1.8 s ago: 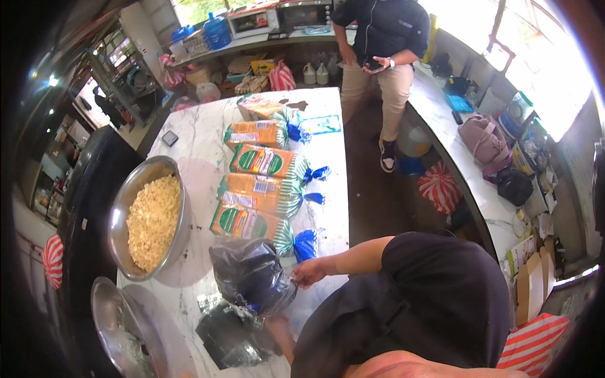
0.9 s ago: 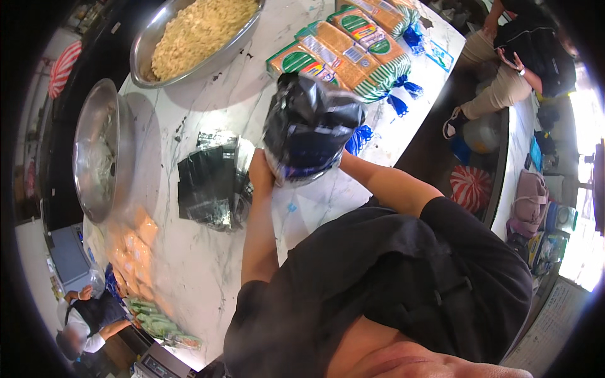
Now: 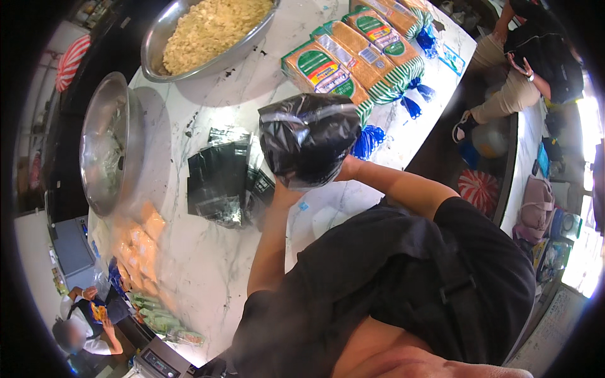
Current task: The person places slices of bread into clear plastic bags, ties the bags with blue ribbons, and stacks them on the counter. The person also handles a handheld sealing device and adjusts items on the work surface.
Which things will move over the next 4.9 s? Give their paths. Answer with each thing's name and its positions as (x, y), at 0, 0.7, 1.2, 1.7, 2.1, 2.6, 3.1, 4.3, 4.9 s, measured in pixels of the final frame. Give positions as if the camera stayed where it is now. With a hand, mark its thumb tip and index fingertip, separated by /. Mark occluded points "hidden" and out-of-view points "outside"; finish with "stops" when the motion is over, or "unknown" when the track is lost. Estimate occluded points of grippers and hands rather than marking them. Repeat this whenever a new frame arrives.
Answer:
black and clear plastic bread bag: (308, 139) (292, 153) (308, 151) (305, 140) (302, 157) (305, 151) (312, 153) (311, 149) (314, 148)
green and blue printed bread wrapper: hidden hidden hidden (327, 193) (290, 131) (286, 98) (286, 104) stops
left hand: (315, 184)/(305, 161) (310, 190)/(303, 162) (312, 173)/(307, 148) (316, 201)/(315, 189) (277, 156)/(269, 151) (270, 116)/(251, 114) (300, 160)/(301, 147) (303, 158)/(307, 136) (296, 153)/(300, 139)
right hand: (312, 184)/(298, 162) (320, 188)/(300, 152) (315, 183)/(298, 145) (348, 198)/(334, 179) (314, 139)/(320, 122) (311, 147)/(284, 124) (306, 139)/(285, 131) (325, 146)/(279, 141) (318, 147)/(279, 144)

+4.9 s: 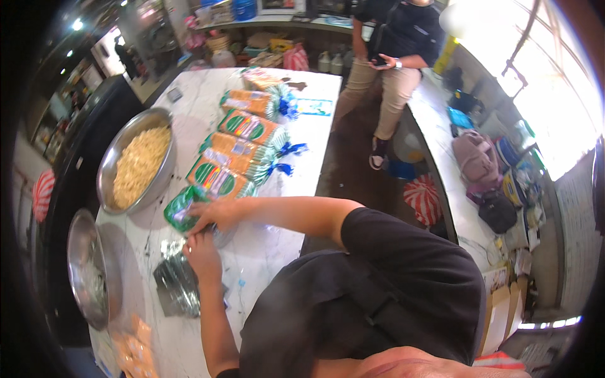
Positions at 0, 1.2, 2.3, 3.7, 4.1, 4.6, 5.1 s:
black and clear plastic bread bag: (217, 232) (213, 232) (192, 219) (229, 296) (222, 300) (221, 286) (215, 284)
green and blue printed bread wrapper: (187, 208) (185, 208) (175, 201) hidden hidden hidden (219, 299)
left hand: (208, 241)/(206, 230) (204, 236)/(204, 230) (143, 225)/(146, 220) (229, 294)/(235, 279) (223, 293)/(224, 280) (215, 300)/(225, 287) (210, 302)/(216, 289)
right hand: (220, 231)/(191, 236) (218, 233)/(195, 230) (199, 195)/(196, 188) (255, 283)/(251, 276) (255, 287)/(248, 284) (255, 267)/(246, 268) (263, 274)/(252, 262)

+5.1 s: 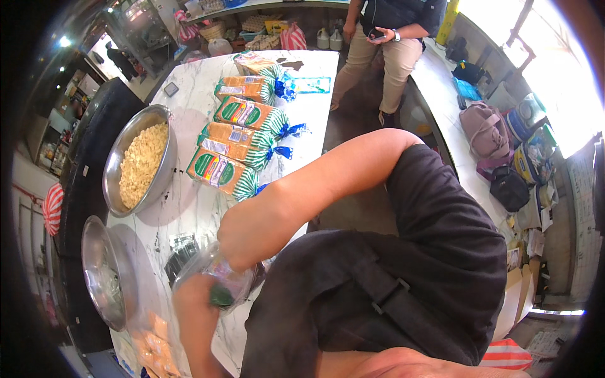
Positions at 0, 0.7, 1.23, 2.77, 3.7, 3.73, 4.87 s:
black and clear plastic bread bag: (219, 276) (236, 278) (251, 271) (229, 280) (280, 271) (280, 271) (223, 267)
green and blue printed bread wrapper: (219, 293) (196, 298) (195, 310) (158, 257) (219, 217) (221, 217) (182, 216)
left hand: (211, 297)/(215, 283) (213, 289)/(200, 278) (185, 307)/(177, 298) (121, 243)/(79, 215) (227, 226)/(206, 213) (229, 227)/(210, 213) (174, 297)/(172, 292)
right hand: (258, 267)/(247, 255) (249, 267)/(245, 264) (256, 264)/(243, 259) (89, 229)/(92, 236) (267, 196)/(272, 172) (267, 196)/(270, 174) (223, 238)/(217, 239)

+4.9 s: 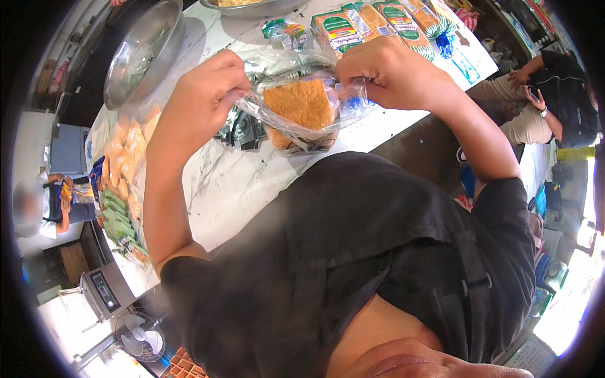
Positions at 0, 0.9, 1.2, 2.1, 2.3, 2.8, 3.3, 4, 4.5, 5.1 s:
black and clear plastic bread bag: (300, 109) (281, 148) (252, 92) (202, 33) (197, 22) (223, 23) (225, 19) (230, 24) hidden hidden
left hand: (230, 89)/(235, 82) (289, 147)/(286, 113) (212, 54)/(210, 57) (171, 21)/(171, 26) (168, 11)/(167, 17) (200, 16)/(193, 21) (213, 7)/(190, 7) (225, 25)/(187, 26) (338, 70)/(340, 53) (438, 120)/(453, 104)
right hand: (352, 82)/(351, 76) (266, 112)/(260, 107) (302, 31)/(297, 20) (383, 72)/(381, 68) (378, 72)/(377, 69) (376, 83)/(375, 80) (380, 101)/(379, 97) (379, 120)/(379, 115) (405, 174)/(405, 171) (460, 244)/(465, 241)

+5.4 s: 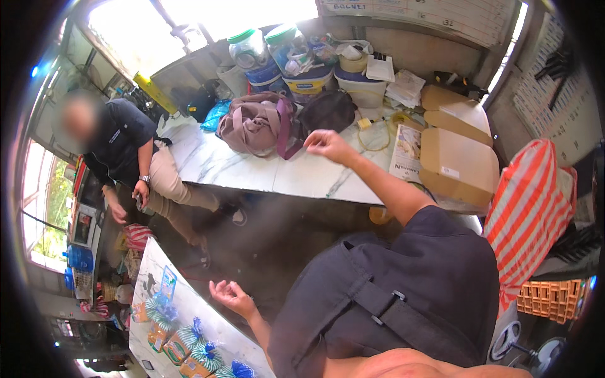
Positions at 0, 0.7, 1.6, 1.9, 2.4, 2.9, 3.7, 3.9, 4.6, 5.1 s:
small dark pouch: (328, 113) (328, 113) (328, 113) (328, 113) (326, 118) (329, 126) (327, 120) stops
left hand: (232, 285)/(210, 282) (257, 274)/(249, 271) (282, 244)/(278, 242) (290, 271)/(287, 271) (295, 275)/(292, 275) (285, 275)/(282, 273) (269, 229)/(266, 226) (277, 237)/(273, 235) (340, 310)/(337, 312) (322, 326)/(320, 327)
right hand: (307, 151)/(305, 147) (339, 92)/(339, 93) (395, 99)/(396, 97) (340, 103)/(339, 100) (316, 124)/(311, 108) (333, 137)/(330, 132) (408, 123)/(417, 109) (402, 123)/(409, 111) (308, 246)/(299, 247) (234, 209)/(233, 207)

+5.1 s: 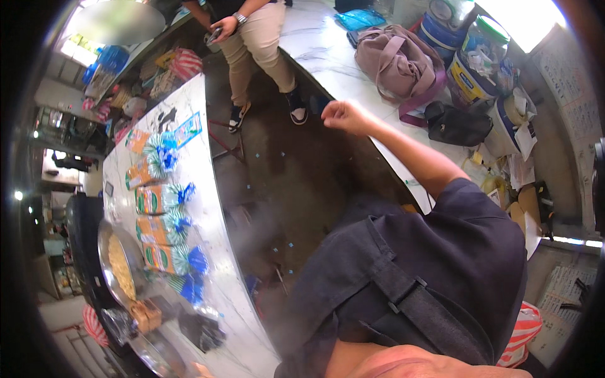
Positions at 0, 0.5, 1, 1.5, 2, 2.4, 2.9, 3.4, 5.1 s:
black and clear plastic bread bag: (142, 317) (142, 317) (142, 317) (142, 317) (142, 317) (142, 317) (142, 317) (142, 317) (136, 304)
dark bag sealer with yellow parts: (354, 4) (354, 4) (345, 9) (344, 12) (337, 15) (315, 79) (238, 274) (220, 302) (199, 313)
left hand: (292, 267)/(289, 265) (271, 208)/(269, 207) (270, 235)/(266, 237) (275, 221)/(272, 222) (304, 229)/(299, 231) (339, 278)/(338, 278) (345, 306)/(344, 306) (334, 315)/(330, 315) (107, 321)/(106, 318)
right hand: (327, 123)/(325, 118) (338, 0)/(344, 2) outside/(353, 1) (353, 1)/(355, 2) (348, 4)/(344, 5) (321, 70)/(318, 68) (234, 264)/(226, 259) (212, 296)/(215, 301) (183, 287)/(175, 284)

